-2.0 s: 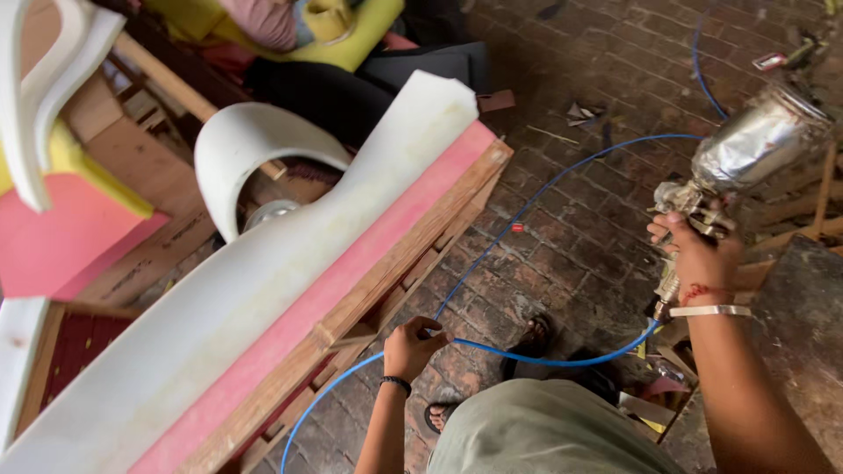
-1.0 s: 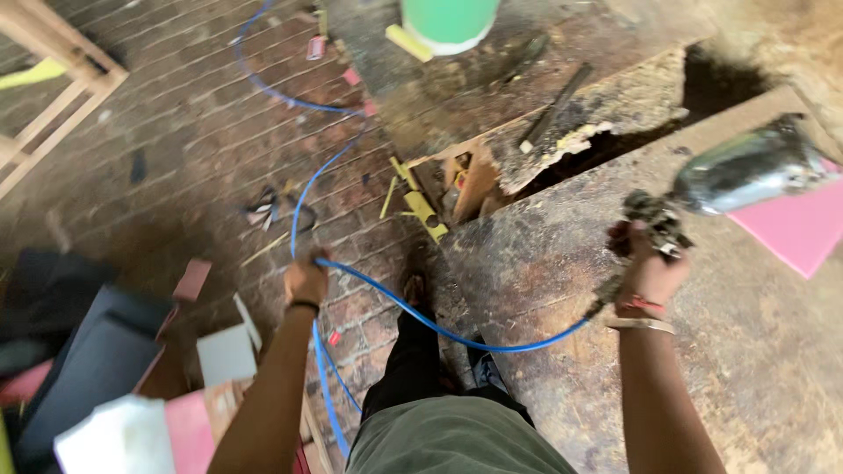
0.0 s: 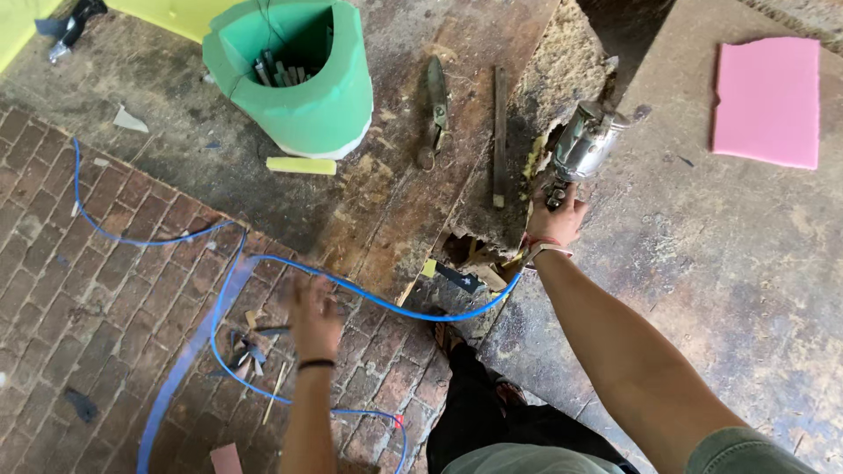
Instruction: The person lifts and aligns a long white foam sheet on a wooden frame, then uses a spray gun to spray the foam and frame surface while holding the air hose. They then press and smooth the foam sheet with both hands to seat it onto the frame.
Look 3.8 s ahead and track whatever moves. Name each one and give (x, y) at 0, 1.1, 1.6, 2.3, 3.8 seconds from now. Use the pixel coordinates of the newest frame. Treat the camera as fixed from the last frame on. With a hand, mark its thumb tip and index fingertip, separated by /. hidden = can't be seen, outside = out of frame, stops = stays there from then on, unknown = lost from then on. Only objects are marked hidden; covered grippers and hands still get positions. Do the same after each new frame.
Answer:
blue air hose: (316, 273) (291, 349) (291, 349) (291, 349) hidden
left hand: (331, 294)/(323, 270) outside outside outside outside
right hand: (536, 180)/(581, 168) outside/(388, 456) outside outside outside

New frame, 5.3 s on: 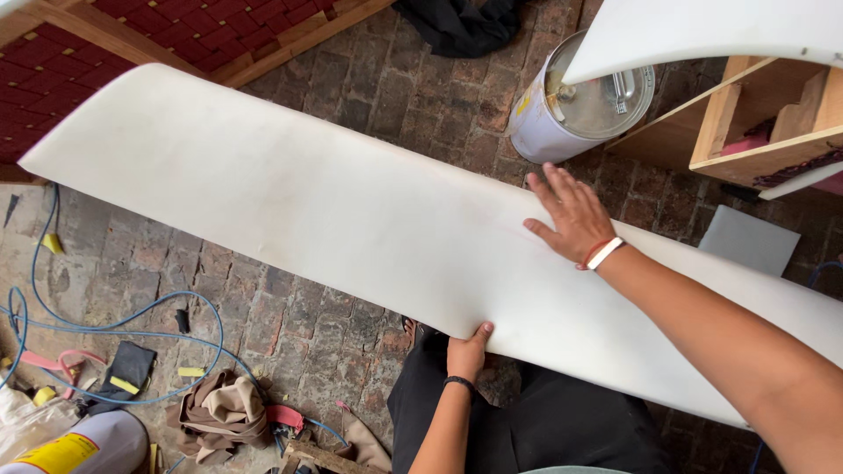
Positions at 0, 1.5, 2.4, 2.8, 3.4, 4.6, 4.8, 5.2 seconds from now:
long white foam sheet: (435, 244) (382, 199) (380, 196) (333, 176) (294, 190) (365, 195) (369, 212) (410, 227)
left hand: (493, 316)/(484, 314) (378, 266)/(380, 267) (235, 222)/(233, 216) (145, 139)/(139, 153) (147, 154)/(161, 175) (181, 214)/(183, 213) (191, 249)/(195, 246) (172, 226)/(178, 223)
right hand: (520, 219)/(526, 167) (386, 279)/(358, 244) (389, 265)/(367, 238) (283, 173)/(283, 130) (173, 72)/(195, 49) (197, 175)/(187, 128) (190, 181)/(179, 135) (183, 186)/(166, 143)

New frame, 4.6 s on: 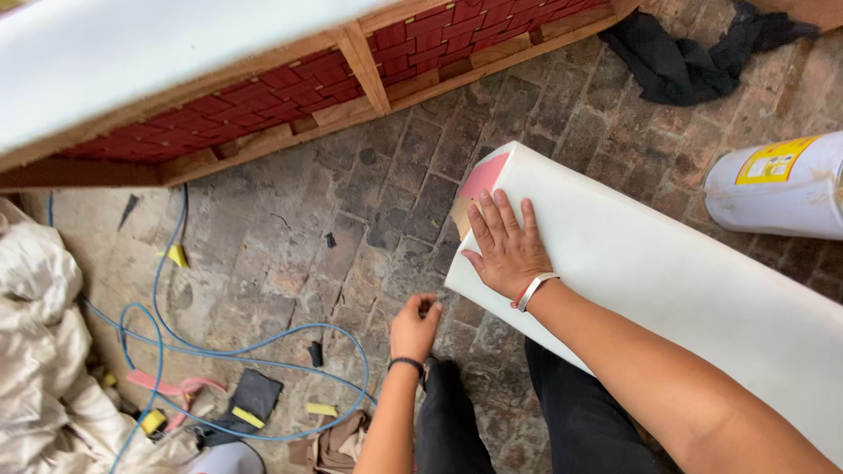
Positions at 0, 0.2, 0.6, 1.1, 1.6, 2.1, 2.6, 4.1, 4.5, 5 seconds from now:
long white foam sheet: (685, 309) (688, 326) (747, 345) (710, 356) (715, 393) (679, 391) (669, 367) (810, 422) outside outside
left hand: (441, 298)/(433, 291) (447, 339)/(442, 330) (434, 312)/(432, 305) (462, 204)/(458, 190) (639, 259)/(623, 245) (565, 379)/(611, 366) (504, 335)/(539, 296) (627, 398)/(680, 383) (789, 448)/outside (814, 449)/outside
right hand: (467, 254)/(475, 204) (457, 261)/(464, 211) (456, 268)/(453, 221) (443, 278)/(435, 239) (647, 419)/(632, 416) (592, 397)/(584, 390) (584, 383)/(581, 378) (771, 446)/(729, 428) (791, 446)/(741, 426) outside

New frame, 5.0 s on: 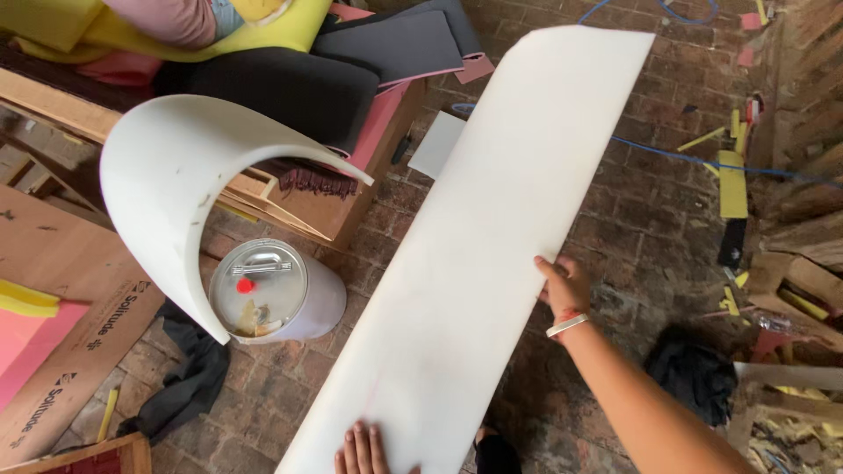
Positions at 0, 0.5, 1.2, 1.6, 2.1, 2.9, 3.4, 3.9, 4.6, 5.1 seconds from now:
long white foam sheet: (441, 316) (459, 271) (501, 168) (507, 159) (496, 196) (479, 250) (422, 300) (411, 295) (378, 354) (347, 353)
left hand: (411, 439)/(364, 406) (361, 370)/(322, 352) (453, 126)/(426, 127) (480, 82)/(465, 114) (563, 97)/(539, 69) (460, 163)/(435, 149) (552, 201)/(542, 171) (553, 197)/(519, 180) (480, 334)/(446, 296) (439, 300)/(411, 274)
right hand: (536, 256)/(539, 251) (614, 162)/(631, 161) (541, 36)/(528, 32) (559, 41)/(540, 53) (594, 130)/(591, 132) (553, 203)/(549, 204) (574, 213)/(580, 226) (429, 173)/(403, 147) (429, 181)/(409, 155) (403, 171)/(381, 149)

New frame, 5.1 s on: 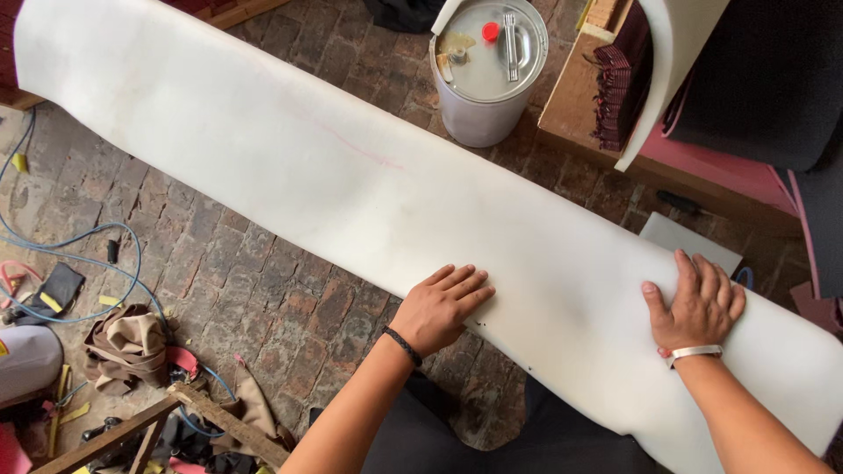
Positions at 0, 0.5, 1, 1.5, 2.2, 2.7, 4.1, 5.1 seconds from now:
long white foam sheet: (408, 211) (402, 225) (391, 227) (366, 211) (355, 203) (384, 212) (447, 263) (502, 265)
left hand: (463, 313)/(493, 283) (462, 334)/(485, 311) (457, 340)/(477, 317) (386, 296)/(403, 275) (324, 140)/(285, 95) (444, 195)/(424, 137) (555, 295)/(540, 235) (620, 294)/(581, 229)
right hand: (637, 277)/(676, 244) (641, 268)/(670, 244) (468, 312)/(455, 259) (450, 264)/(441, 207) (396, 292)/(369, 252) (399, 296)/(372, 257) unknown

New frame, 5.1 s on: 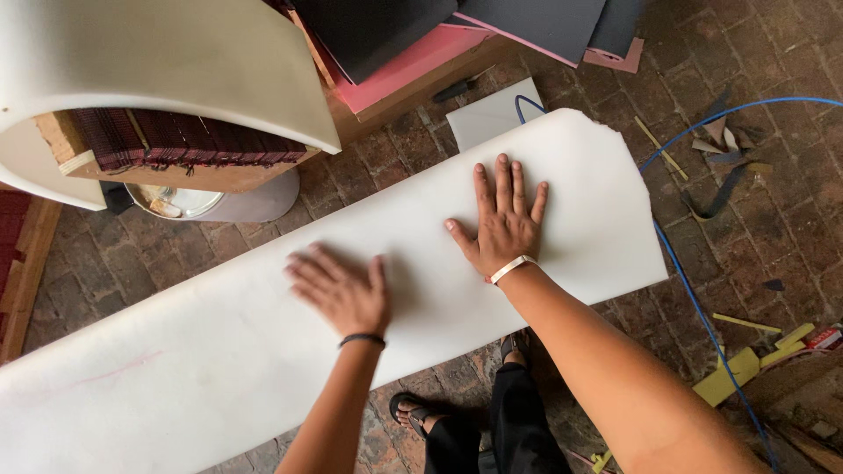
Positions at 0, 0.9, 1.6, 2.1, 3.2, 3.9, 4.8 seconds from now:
long white foam sheet: (263, 336) (267, 336) (267, 332) (263, 334) (243, 348) (130, 390) (152, 372)
left hand: (381, 247)/(309, 236) (434, 221)/(381, 197) (438, 229)/(391, 194) (437, 234)/(391, 199) (308, 269)/(255, 255) (145, 322)/(81, 327) (46, 375)/outside
right hand: (451, 222)/(483, 161) (520, 168)/(578, 110) (518, 151)/(571, 97) (524, 182)/(569, 118) (365, 254)/(377, 192) (286, 278)/(291, 214) (206, 318)/(186, 272)

